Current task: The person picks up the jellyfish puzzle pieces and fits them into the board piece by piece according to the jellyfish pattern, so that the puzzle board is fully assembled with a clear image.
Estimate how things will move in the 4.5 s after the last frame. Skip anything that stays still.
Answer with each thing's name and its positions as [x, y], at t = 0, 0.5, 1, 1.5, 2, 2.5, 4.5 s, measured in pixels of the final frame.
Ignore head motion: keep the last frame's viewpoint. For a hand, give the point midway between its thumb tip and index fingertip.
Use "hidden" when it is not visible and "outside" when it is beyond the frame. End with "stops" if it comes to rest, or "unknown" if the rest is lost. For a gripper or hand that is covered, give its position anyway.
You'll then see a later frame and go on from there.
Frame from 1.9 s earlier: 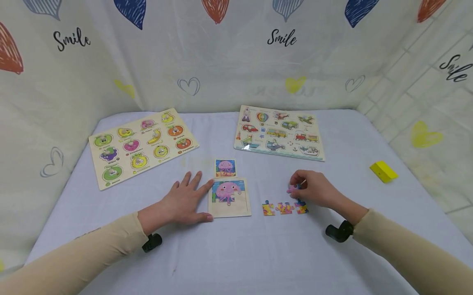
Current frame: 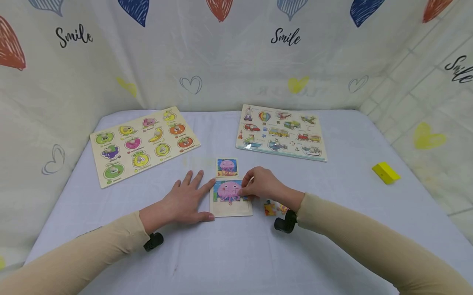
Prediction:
yellow and teal corner jigsaw piece: [270, 209] [270, 209] [270, 209] [270, 209] [270, 209] [270, 209] [253, 206]
right hand: [247, 192] [249, 192] [248, 192] [248, 193] [249, 194] [260, 191] [259, 205]

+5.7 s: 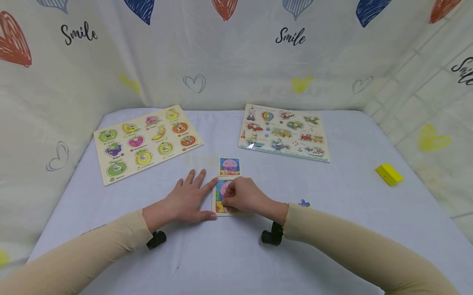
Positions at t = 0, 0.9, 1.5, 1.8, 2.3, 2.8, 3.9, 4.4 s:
right hand: [229, 205] [229, 202] [229, 200] [228, 199] [228, 199] [229, 203] [252, 195] [292, 198]

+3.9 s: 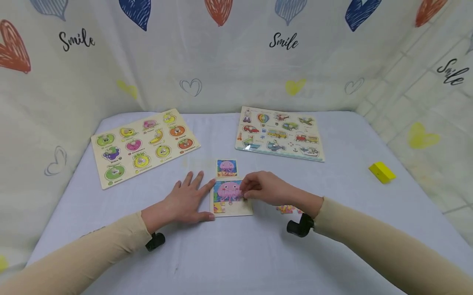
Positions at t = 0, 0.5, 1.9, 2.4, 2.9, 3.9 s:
pink and orange edge jigsaw piece: [286, 209] [286, 209] [272, 204] [237, 204] [230, 205] [230, 206]
right hand: [249, 195] [288, 197] [279, 203] [247, 202] [239, 204] [240, 204]

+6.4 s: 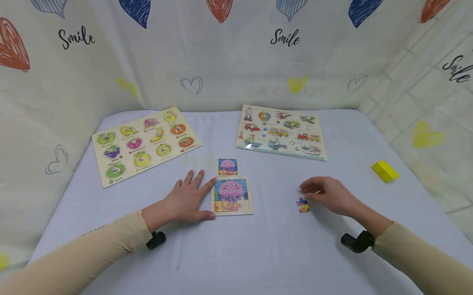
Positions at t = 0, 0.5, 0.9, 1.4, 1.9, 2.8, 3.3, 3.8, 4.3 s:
blue and yellow corner jigsaw piece: [303, 206] [303, 204] [303, 204] [302, 203] [284, 201] [246, 205] stops
right hand: [307, 194] [308, 207] [308, 210] [306, 205] [290, 201] [252, 202] stops

